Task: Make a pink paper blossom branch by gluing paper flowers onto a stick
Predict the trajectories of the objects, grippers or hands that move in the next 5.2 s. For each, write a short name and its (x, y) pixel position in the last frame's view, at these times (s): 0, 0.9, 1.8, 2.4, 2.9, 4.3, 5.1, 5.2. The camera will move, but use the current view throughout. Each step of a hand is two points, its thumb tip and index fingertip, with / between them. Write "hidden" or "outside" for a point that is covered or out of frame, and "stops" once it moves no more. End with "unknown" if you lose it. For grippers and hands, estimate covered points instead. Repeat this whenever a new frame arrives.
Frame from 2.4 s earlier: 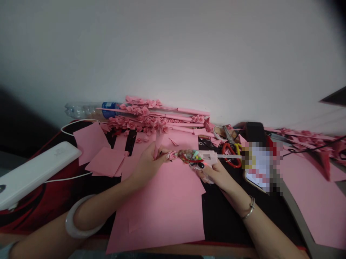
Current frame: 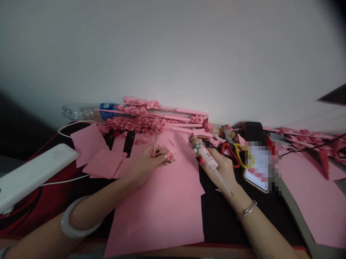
small pink hot glue gun: (204, 154) (215, 144) stops
pink paper stick with blossoms: (156, 143) (166, 147) (171, 152) (170, 151) (169, 149) (180, 156) (178, 162) (178, 164)
small pink paper flower: (170, 156) (176, 166) (179, 171) (181, 168) (185, 165) (188, 168) stops
left hand: (173, 154)/(162, 154) (176, 163)/(172, 164) (178, 169)/(168, 168) (178, 166)/(169, 168) (170, 158)/(165, 167) (178, 160)/(183, 171) (185, 177)/(185, 178) (186, 179)/(185, 180)
right hand: (202, 159)/(200, 152) (187, 173)/(185, 164) (187, 173)/(184, 172) (189, 169)/(190, 173) (192, 167)/(194, 172) (196, 170)/(196, 175) (194, 167)/(195, 170) (193, 168)/(195, 170)

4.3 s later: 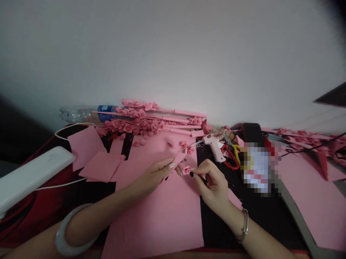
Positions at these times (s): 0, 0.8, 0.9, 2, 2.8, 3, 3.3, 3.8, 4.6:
pink paper stick with blossoms: (178, 158) (177, 164) (177, 166) (182, 176) stops
left hand: (177, 163)/(181, 173) (183, 180)/(184, 180) (185, 181)/(184, 183) (187, 190)/(187, 191) (187, 189)/(184, 193) (187, 189)/(184, 191) (187, 190)/(184, 194) (187, 189)/(185, 190) (188, 188)/(187, 183)
right hand: (195, 173)/(194, 178) (193, 170)/(194, 172) (192, 170)/(194, 172) (187, 173)/(190, 174) stops

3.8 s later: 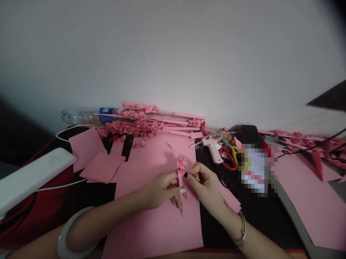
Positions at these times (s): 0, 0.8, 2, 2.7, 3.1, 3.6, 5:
pink paper stick with blossoms: (181, 178) (181, 177) (183, 177) (179, 174) (172, 163) (173, 165) (169, 161)
small pink paper flower: (182, 170) (183, 170) (185, 170) (177, 165) (171, 161) (173, 162) (170, 154)
left hand: (187, 189)/(184, 190) (187, 188)/(186, 184) (186, 188)/(186, 191) (185, 186)/(187, 186) (179, 178)/(184, 175) (178, 179)/(184, 177) (173, 164)/(172, 168)
right hand: (187, 173)/(190, 180) (185, 173)/(190, 182) (187, 175)/(194, 187) (180, 169)/(187, 178) (176, 168)/(179, 170) (175, 170)/(181, 172) (198, 158)/(201, 165)

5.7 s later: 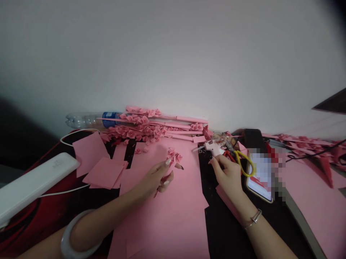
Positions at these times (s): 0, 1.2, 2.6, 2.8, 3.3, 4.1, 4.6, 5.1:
small pink hot glue gun: (215, 150) (227, 141) (199, 163) (199, 163) (199, 163) (217, 148) (214, 148) (215, 153)
pink paper stick with blossoms: (169, 165) (167, 166) (173, 169) (173, 169) (173, 169) (170, 167) (160, 158) (173, 175)
left hand: (173, 158)/(177, 170) (171, 155)/(171, 173) (173, 157)/(172, 161) (173, 157)/(172, 161) (173, 158)/(171, 161) (171, 157)/(169, 161) (161, 149)/(158, 155) (175, 166)/(174, 170)
right hand: (212, 157)/(211, 165) (223, 151)/(221, 144) (196, 171)/(200, 180) (197, 170)/(202, 182) (196, 170)/(202, 182) (218, 155)/(219, 145) (215, 156)/(218, 146) (186, 155)/(182, 156)

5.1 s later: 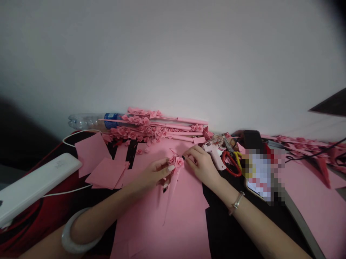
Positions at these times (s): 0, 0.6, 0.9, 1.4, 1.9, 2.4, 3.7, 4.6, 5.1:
pink paper stick with blossoms: (175, 175) (162, 192) (160, 192) (171, 169) (176, 173) (176, 172) (179, 178) (179, 178) (177, 173)
small pink paper flower: (147, 150) (147, 150) (143, 151) (184, 147) (184, 171) (183, 170) (182, 169) (183, 169) (179, 164)
left hand: (176, 167)/(175, 171) (163, 178)/(165, 188) (165, 180)/(165, 187) (173, 158)/(171, 162) (179, 164)/(178, 164) (178, 164)/(177, 164) (183, 169)/(179, 168) (183, 170)/(178, 169) (176, 161)/(174, 161)
right hand: (187, 156)/(183, 157) (143, 153)/(140, 147) (142, 152)/(141, 151) (185, 150)/(187, 144) (186, 175)/(185, 172) (188, 175)/(184, 171) (187, 174)/(184, 174) (186, 174)/(184, 175) (194, 171)/(189, 170)

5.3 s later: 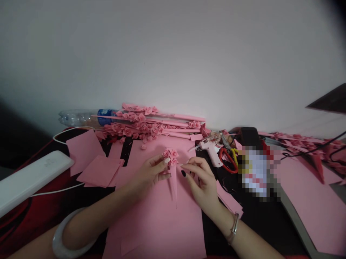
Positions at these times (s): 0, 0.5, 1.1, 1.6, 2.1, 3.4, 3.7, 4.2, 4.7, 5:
small pink hot glue gun: (211, 150) (211, 150) (211, 150) (211, 150) (212, 145) (191, 166) (191, 166) (191, 166) (193, 167) (207, 146)
pink paper stick with blossoms: (173, 170) (174, 172) (175, 170) (173, 166) (168, 163) (167, 162) (167, 162) (167, 162) (165, 159) (162, 155)
small pink paper flower: (175, 160) (175, 163) (177, 160) (174, 155) (168, 152) (167, 154) (167, 154) (167, 154) (165, 150) (160, 145)
left hand: (172, 159)/(170, 158) (174, 161)/(172, 161) (175, 160)/(174, 160) (178, 167)/(175, 161) (174, 162)/(170, 165) (176, 168)/(175, 178) (176, 169)/(175, 178) (176, 169)/(175, 178) (174, 167)/(174, 174) (169, 162)/(173, 162)
right hand: (187, 171)/(179, 166) (186, 174)/(176, 166) (186, 171)/(178, 164) (203, 161)/(196, 158) (212, 153)/(215, 145) (187, 172)/(186, 174) (188, 172)/(184, 173) (189, 173)/(187, 175) (195, 171)/(192, 167) (210, 156)/(213, 143)

